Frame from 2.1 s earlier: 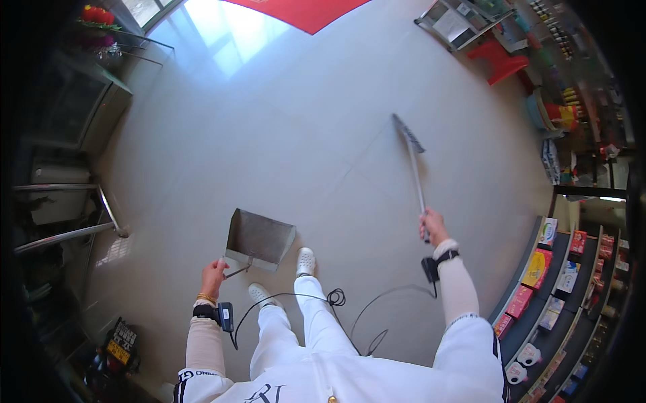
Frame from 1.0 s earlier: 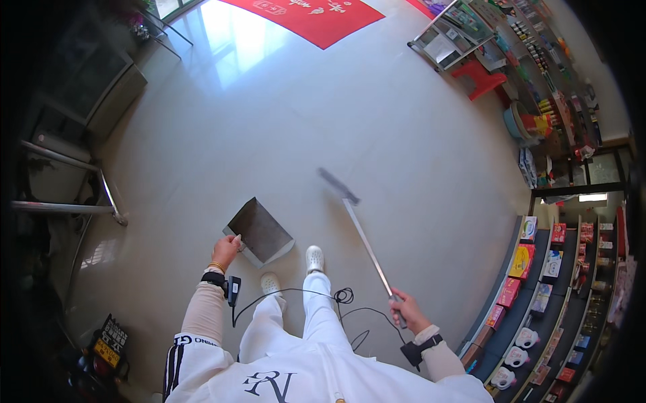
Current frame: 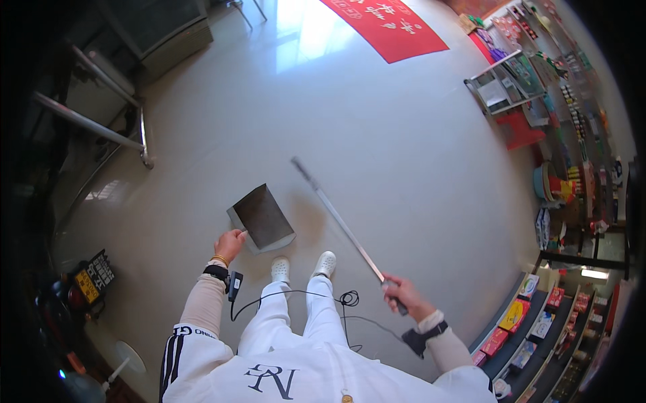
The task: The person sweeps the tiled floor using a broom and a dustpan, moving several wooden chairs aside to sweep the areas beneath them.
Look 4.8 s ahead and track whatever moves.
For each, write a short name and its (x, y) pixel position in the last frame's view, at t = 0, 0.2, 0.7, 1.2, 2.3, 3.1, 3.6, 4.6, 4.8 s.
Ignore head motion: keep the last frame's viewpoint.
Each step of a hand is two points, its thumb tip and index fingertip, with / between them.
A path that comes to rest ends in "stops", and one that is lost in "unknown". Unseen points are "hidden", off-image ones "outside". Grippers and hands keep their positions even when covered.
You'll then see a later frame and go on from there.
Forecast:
grey broom with metal handle: (338, 220) (351, 186) (292, 260) (348, 213) (413, 174) (349, 113) (305, 171) (378, 267) (334, 290)
long-handled metal dustpan: (261, 218) (251, 228) (251, 232) (241, 241) (239, 245) (238, 244) (237, 248) (231, 274) (227, 272)
left hand: (245, 233)/(242, 238) (236, 237)/(236, 245) (240, 236)/(241, 244) (223, 256)/(225, 263) (213, 272)/(214, 278) (210, 281)/(212, 287) (223, 269)/(225, 275) (208, 283)/(208, 288) (209, 283)/(210, 287)
right hand: (385, 289)/(382, 276) (370, 235)/(369, 223) (355, 318)/(350, 303) (373, 274)/(375, 258) (423, 216)/(421, 212) (351, 139)/(352, 139) (362, 233)/(354, 221) (389, 310)/(390, 307) (357, 342)/(359, 328)

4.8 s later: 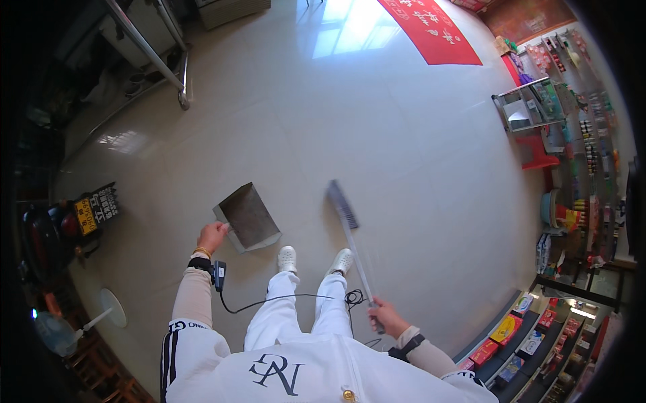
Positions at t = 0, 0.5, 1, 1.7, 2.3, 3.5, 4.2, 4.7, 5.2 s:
grey broom with metal handle: (354, 252) (308, 225) (288, 245) (350, 121) (298, 113) (239, 168) (203, 168) (260, 280) (256, 317)
long-handled metal dustpan: (246, 218) (244, 222) (244, 236) (241, 249) (245, 258) (253, 295) (255, 303) (260, 308) (281, 331)
left hand: (225, 225)/(223, 231) (225, 243)/(224, 249) (232, 253)/(235, 261) (231, 289)/(237, 295) (233, 299)/(242, 305) (261, 322)/(271, 323) (271, 337)/(282, 337) (271, 328)/(282, 327) (314, 348)/(323, 340)
right hand: (370, 309)/(371, 296) (370, 288)/(366, 273) (342, 282)/(338, 271) (388, 157)/(387, 155) (329, 151)/(328, 147) (305, 168)/(300, 159) (248, 171)/(240, 168) (312, 242)/(295, 242) (306, 274)/(286, 261)

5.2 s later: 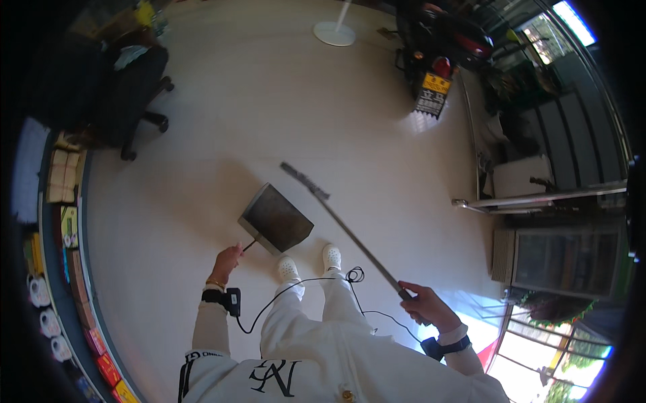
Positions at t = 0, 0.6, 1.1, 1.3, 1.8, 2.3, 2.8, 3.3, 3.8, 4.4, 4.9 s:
grey broom with metal handle: (346, 230) (363, 191) (278, 171) (222, 196) (155, 316) (164, 376) (158, 396) outside outside outside outside
long-handled metal dustpan: (276, 220) (231, 267) (209, 312) (212, 324) (242, 384) outside (271, 394) outside outside outside outside
left hand: (240, 244)/(244, 256) (214, 307)/(224, 318) (251, 393)/(251, 386) (253, 372)/(251, 371) (273, 382)/(263, 391) outside outside outside outside outside outside
right hand: (404, 305)/(402, 287) (397, 229)/(397, 225) (322, 187)/(324, 184) (280, 199)/(279, 196) (186, 300)/(182, 295) (168, 361)/(167, 359) (160, 387)/(159, 386) outside outside outside outside

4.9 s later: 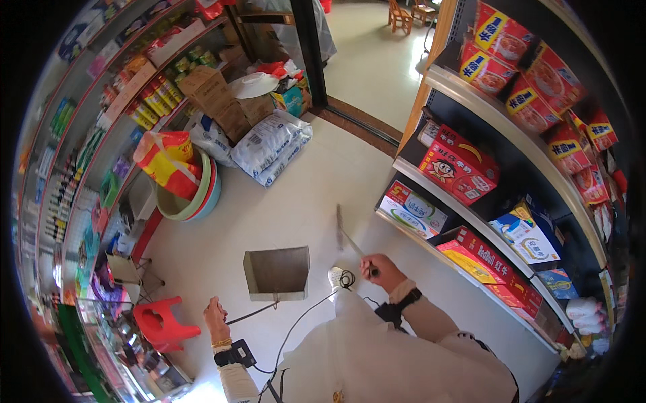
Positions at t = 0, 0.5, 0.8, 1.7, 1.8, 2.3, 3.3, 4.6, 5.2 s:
grey broom with metal handle: (350, 242) (300, 174) (303, 160) (357, 68) (353, 73) (364, 69) (383, 88) (368, 70) (362, 68)
long-handled metal dustpan: (277, 273) (250, 188) (252, 156) (314, 88) (317, 86) (313, 74) (317, 74) (314, 78) (317, 80)
left hand: (214, 297)/(218, 308) (193, 206)/(192, 216) (203, 169)/(201, 176) (265, 94)/(262, 97) (266, 93)/(264, 95) (279, 80)/(275, 83) (280, 75)/(277, 76) (278, 79)/(275, 80) (275, 81)/(272, 83)
right hand: (366, 265)/(369, 265) (324, 190)/(327, 189) (333, 155)/(334, 156) (378, 75)/(379, 76) (379, 78)/(380, 78) (368, 87)/(372, 88) (369, 102)/(370, 102) (357, 88)/(357, 89) (351, 86)/(352, 87)

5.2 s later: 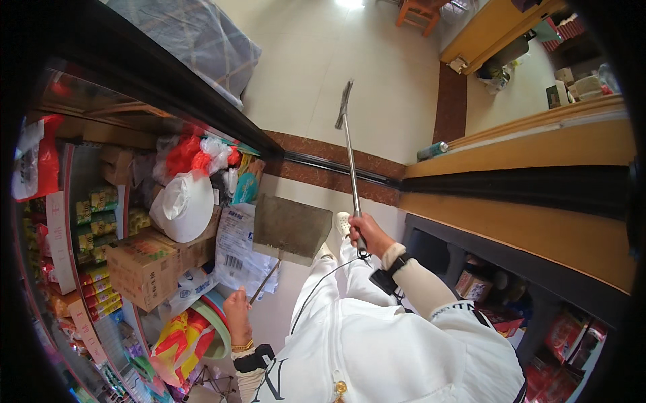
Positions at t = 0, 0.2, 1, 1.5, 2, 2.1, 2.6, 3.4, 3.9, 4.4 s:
grey broom with metal handle: (350, 156) (335, 173) (333, 156) (337, 169) (355, 175) (349, 191) (324, 189) (389, 207) (393, 137) (397, 147)
long-handled metal dustpan: (291, 229) (289, 227) (282, 234) (285, 232) (284, 234) (282, 238) (272, 249) (294, 223) (322, 194) (346, 116)
left hand: (241, 289)/(244, 302) (243, 289)/(247, 302) (241, 293)/(245, 307) (242, 293)/(246, 306) (237, 302)/(240, 316) (234, 306)/(237, 321) (228, 307)/(232, 320) (247, 270)/(247, 285) (268, 211)/(264, 228) (281, 95)/(275, 112)
right hand: (351, 221)/(353, 222) (366, 226)/(367, 227) (352, 205)/(352, 203) (366, 225)/(369, 226) (384, 238)/(389, 238) (386, 243)/(391, 244) (367, 202)/(368, 206) (378, 238)/(380, 242) (399, 180)/(399, 182) (383, 180)/(385, 183)

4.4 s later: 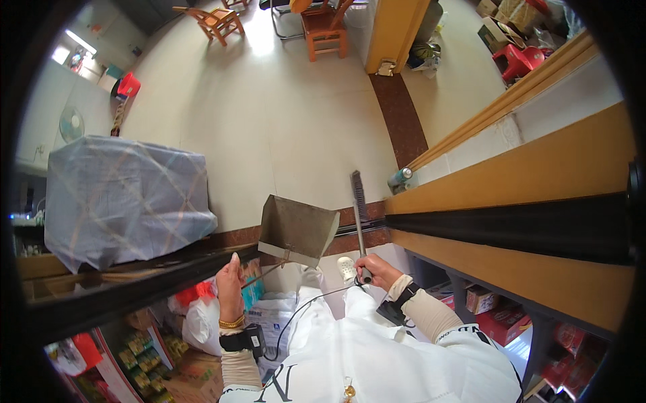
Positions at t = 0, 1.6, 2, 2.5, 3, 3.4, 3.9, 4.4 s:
grey broom with metal handle: (359, 224) (369, 94) (361, 72) (341, 118) (367, 97) (377, 124) (326, 140) (315, 139)
long-handled metal dustpan: (298, 231) (260, 115) (260, 100) (262, 106) (257, 109) stops
left hand: (233, 253)/(237, 271) (204, 101)/(203, 105) (222, 94)/(220, 96) (226, 86)/(226, 90) (283, 55)/(286, 55) (344, 37)/(343, 40) (393, 81)/(398, 85) (399, 158)/(414, 169)
right hand: (360, 262)/(362, 265) (367, 125)/(369, 127) (356, 97)/(362, 99) (341, 162)/(350, 159) (325, 130)/(325, 135) (335, 145)/(339, 145) (255, 130)/(260, 138) (257, 112)/(251, 114)

